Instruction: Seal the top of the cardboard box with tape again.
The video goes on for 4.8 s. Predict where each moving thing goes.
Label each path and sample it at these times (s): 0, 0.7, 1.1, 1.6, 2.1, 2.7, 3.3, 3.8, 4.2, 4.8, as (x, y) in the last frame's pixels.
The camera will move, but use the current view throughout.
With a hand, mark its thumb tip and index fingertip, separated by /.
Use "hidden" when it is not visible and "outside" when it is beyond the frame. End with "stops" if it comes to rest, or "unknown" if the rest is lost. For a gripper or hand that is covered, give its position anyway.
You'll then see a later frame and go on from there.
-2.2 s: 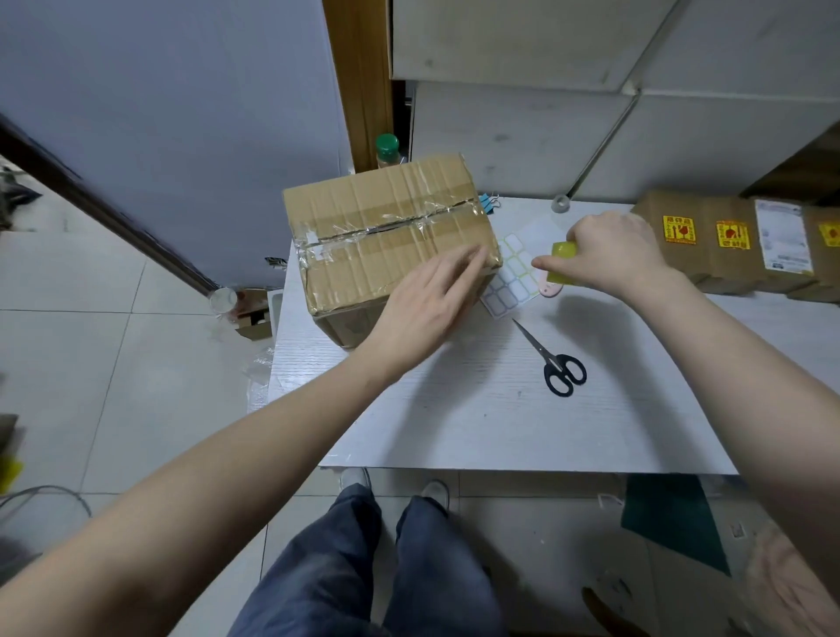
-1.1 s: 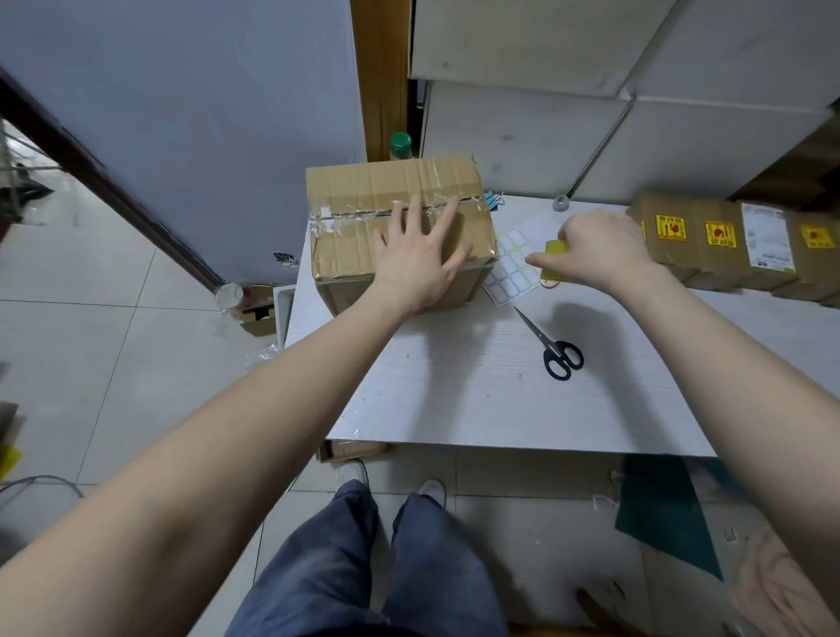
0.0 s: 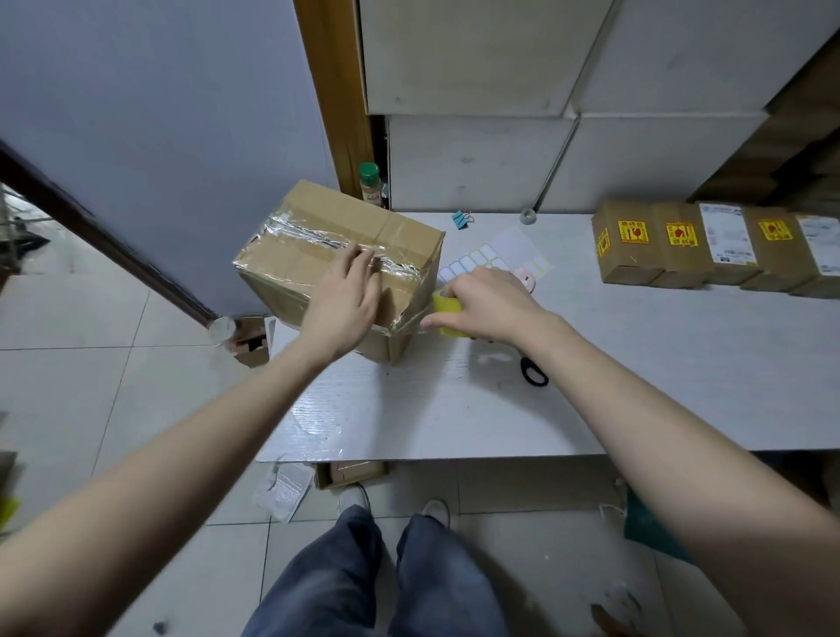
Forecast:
large taped cardboard box: (344, 263) (345, 261) (349, 260) (351, 280) (346, 279) (342, 282) (341, 288) stops
yellowish roll of clear packing tape: (459, 313) (472, 311) (490, 288) (487, 275) (494, 325) (476, 302) (477, 294) (491, 315) (494, 297) (481, 287)
left hand: (376, 268)/(371, 247) (430, 270)/(391, 237) (444, 266)/(433, 209) (436, 299)/(441, 243) (429, 307)/(440, 247) (414, 322)/(437, 266) (426, 331)/(440, 275) (430, 299)/(440, 274) (437, 331)/(403, 268) (431, 347)/(406, 272)
right hand: (416, 322)/(460, 313) (478, 324)/(480, 317) (469, 310)/(473, 297) (446, 297)/(481, 284) (472, 355)/(502, 339) (456, 316)/(491, 318) (440, 300)/(469, 290) (459, 320)/(501, 315) (461, 299)/(486, 288) (448, 291)/(491, 278)

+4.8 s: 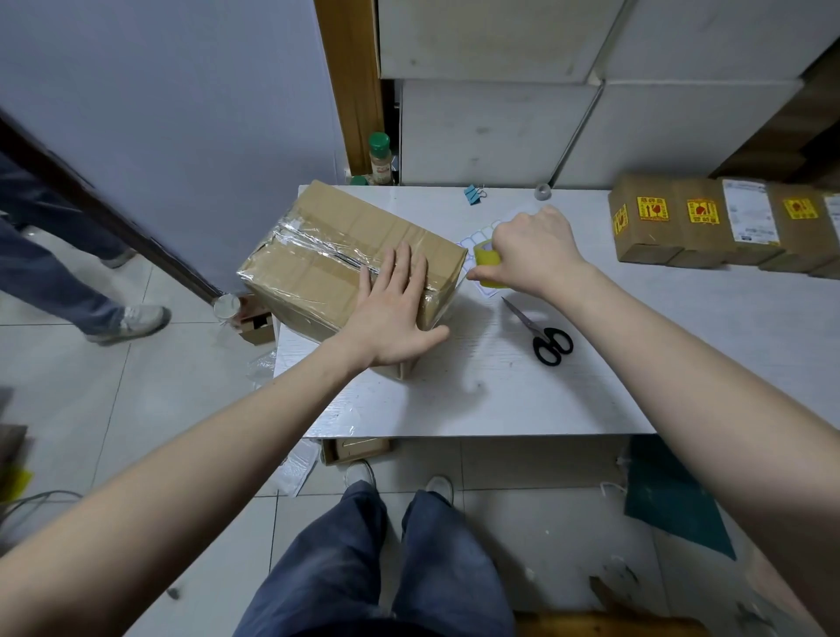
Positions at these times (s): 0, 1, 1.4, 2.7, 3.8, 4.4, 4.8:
large taped cardboard box: (353, 269) (355, 271) (352, 268) (361, 247) (359, 236) (357, 227) (358, 225)
yellowish roll of clear packing tape: (499, 263) (489, 261) (488, 262) (509, 258) (484, 266) (472, 263) (468, 256)
left hand: (445, 324)/(420, 246) (420, 300)/(422, 255) (442, 307)/(424, 262) (407, 306)/(412, 254) (392, 294)/(411, 252) (415, 275)/(411, 231) (410, 276)/(409, 236)
right hand: (464, 267)/(509, 253) (456, 265)/(500, 249) (456, 261)/(499, 251) (465, 278)/(498, 262) (447, 262)/(484, 275) (438, 258)/(472, 268) (434, 266)/(457, 249)

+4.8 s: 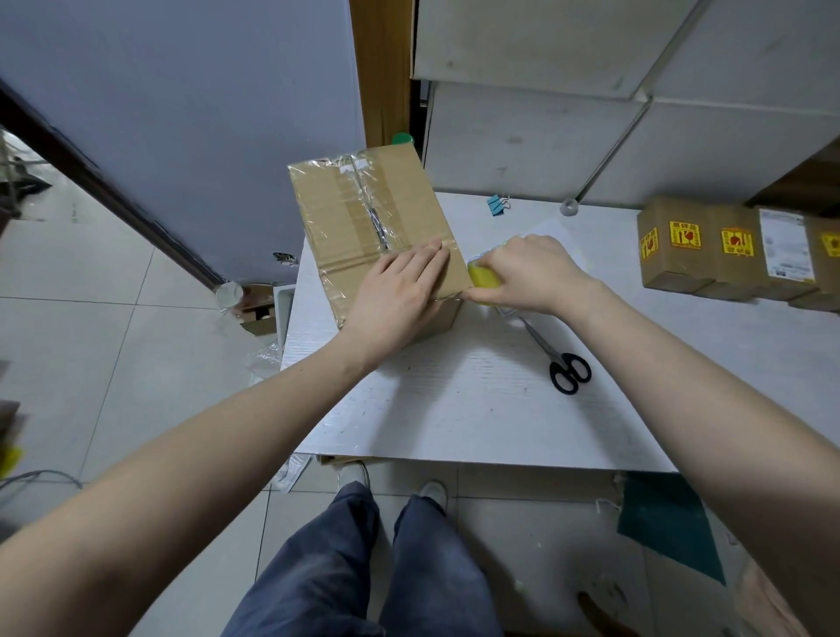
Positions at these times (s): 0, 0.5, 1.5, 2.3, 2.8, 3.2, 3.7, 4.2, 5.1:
large taped cardboard box: (379, 238) (378, 242) (377, 248) (385, 250) (390, 255) (390, 255) (389, 248) (390, 244) (380, 242)
yellowish roll of clear packing tape: (493, 278) (501, 287) (510, 292) (506, 314) (501, 334) (537, 267) (529, 281) (524, 247) (492, 283)
left hand: (430, 296)/(432, 253) (445, 286)/(440, 246) (366, 324)/(367, 278) (416, 330)/(403, 266) (442, 328)/(438, 269) (437, 321)/(435, 270) (444, 321)/(436, 266) (462, 312)/(450, 264) (401, 325)/(406, 256)
right hand: (457, 288)/(482, 269) (461, 281)/(499, 294) (453, 279)/(497, 290) (447, 295)/(494, 308) (481, 351)/(494, 347) (489, 303)/(520, 299) (516, 302)/(536, 290) (487, 292)/(514, 269) (491, 318)/(495, 308)

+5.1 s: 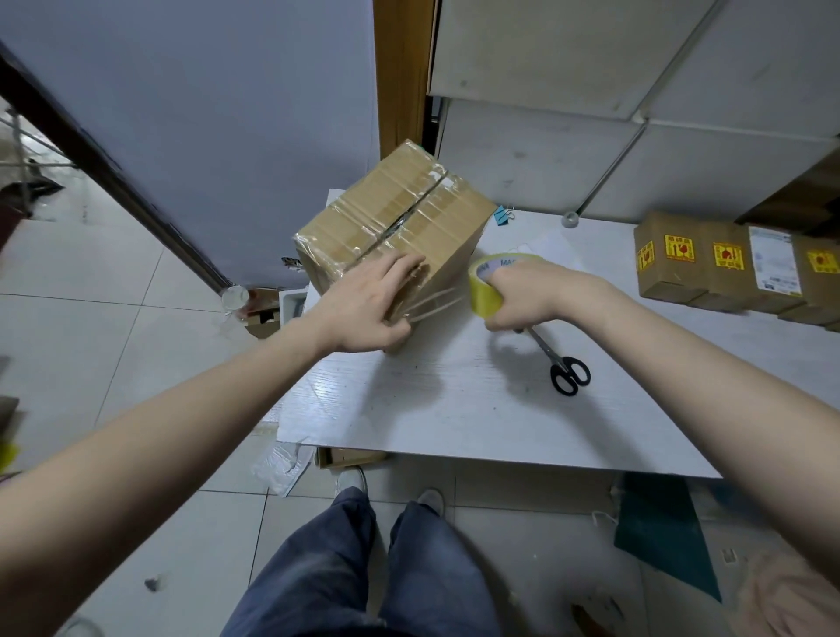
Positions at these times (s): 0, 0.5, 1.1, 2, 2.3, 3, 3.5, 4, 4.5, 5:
large taped cardboard box: (396, 242) (395, 242) (392, 238) (387, 232) (386, 231) (389, 236) (389, 244) (393, 244) (392, 246) (393, 261)
yellowish roll of clear packing tape: (500, 282) (511, 262) (523, 248) (506, 247) (504, 229) (519, 254) (528, 238) (533, 237) (531, 226) (532, 245)
left hand: (413, 319)/(420, 256) (434, 308)/(422, 247) (419, 304)/(417, 248) (424, 279)/(400, 224) (418, 271)/(400, 233) (402, 287)/(394, 243) (426, 278)/(417, 221) (458, 264)/(463, 197) (487, 245)/(488, 209) (485, 278)/(494, 243)
right hand: (498, 315)/(502, 305) (490, 295)/(520, 289) (480, 270)/(533, 258) (479, 264)/(509, 261) (474, 248)/(505, 249) (504, 267)/(518, 265) (491, 252)/(523, 255) (500, 246)/(526, 247) (497, 239)/(523, 237) (499, 267)/(531, 260)

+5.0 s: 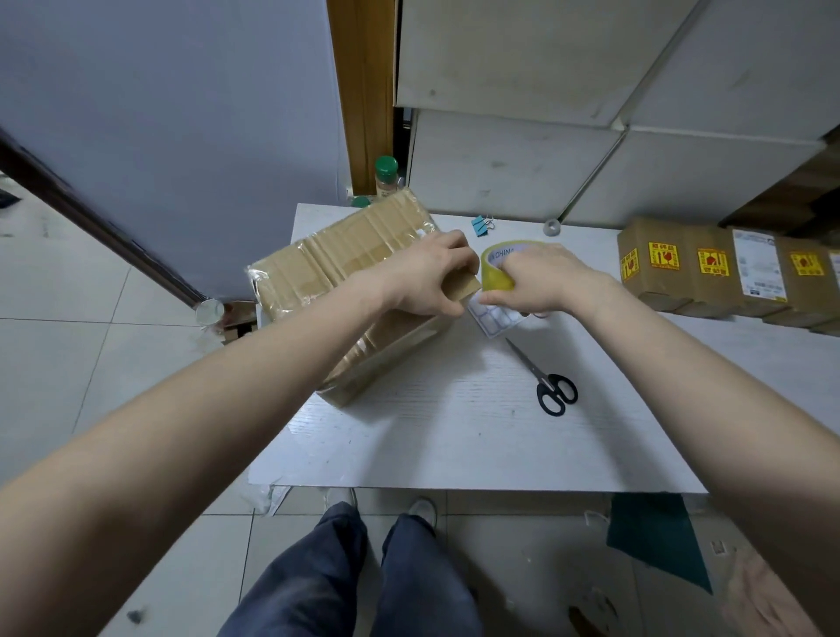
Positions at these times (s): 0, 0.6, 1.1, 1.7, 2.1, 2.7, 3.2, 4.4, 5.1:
large taped cardboard box: (364, 289) (356, 292) (368, 293) (406, 268) (406, 268) (404, 269) (404, 267) (404, 262) (398, 265)
yellowish roll of clear packing tape: (512, 268) (499, 304) (517, 314) (539, 323) (535, 326) (531, 329) (530, 330) (534, 315) (532, 318)
left hand: (463, 304)/(472, 265) (467, 313)/(462, 285) (402, 343)/(389, 268) (445, 314)/(456, 290) (413, 330)/(417, 284) (327, 304)/(341, 279) (351, 302)/(359, 271) (487, 305)/(496, 264) (494, 314)/(496, 285)
right hand: (477, 292)/(511, 284) (475, 312)/(494, 316) (454, 310)/(506, 313) (469, 298)/(527, 315) (468, 296)/(525, 310) (467, 294)/(518, 321) (466, 298)/(515, 325) (505, 281)/(508, 325) (517, 334)/(550, 329)

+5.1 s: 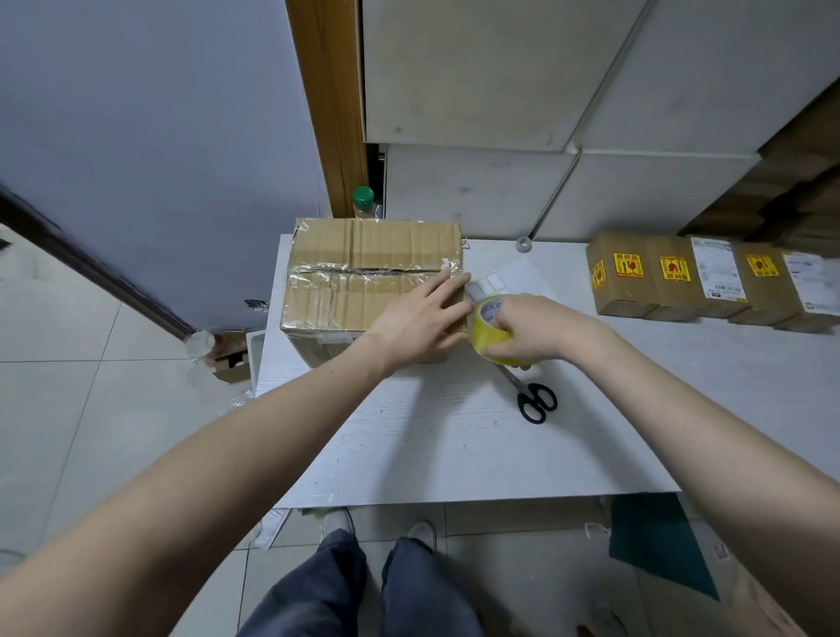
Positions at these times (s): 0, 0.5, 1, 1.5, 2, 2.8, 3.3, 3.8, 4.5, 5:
large taped cardboard box: (374, 286) (349, 288) (347, 286) (349, 283) (351, 291) (364, 297) (359, 301) (359, 301) (377, 305) (371, 306)
yellowish roll of clear packing tape: (500, 328) (491, 354) (492, 335) (479, 306) (491, 308) (509, 316) (512, 335) (507, 306) (496, 340) (504, 331)
left hand: (466, 327)/(468, 300) (435, 353)/(416, 335) (426, 343)/(417, 271) (414, 347)/(406, 287) (405, 361)/(400, 299) (394, 371)/(403, 316) (416, 361)/(400, 310) (409, 358)/(398, 311) (407, 366)/(403, 316) (427, 359)/(412, 296)
right hand: (488, 345)/(516, 338) (458, 351)/(493, 364) (492, 375)/(485, 362) (463, 333)/(485, 342) (457, 328)/(500, 333) (460, 330)/(513, 323) (481, 332)/(505, 338) (462, 306)/(516, 301) (458, 334)/(515, 331) (464, 322)/(524, 322)

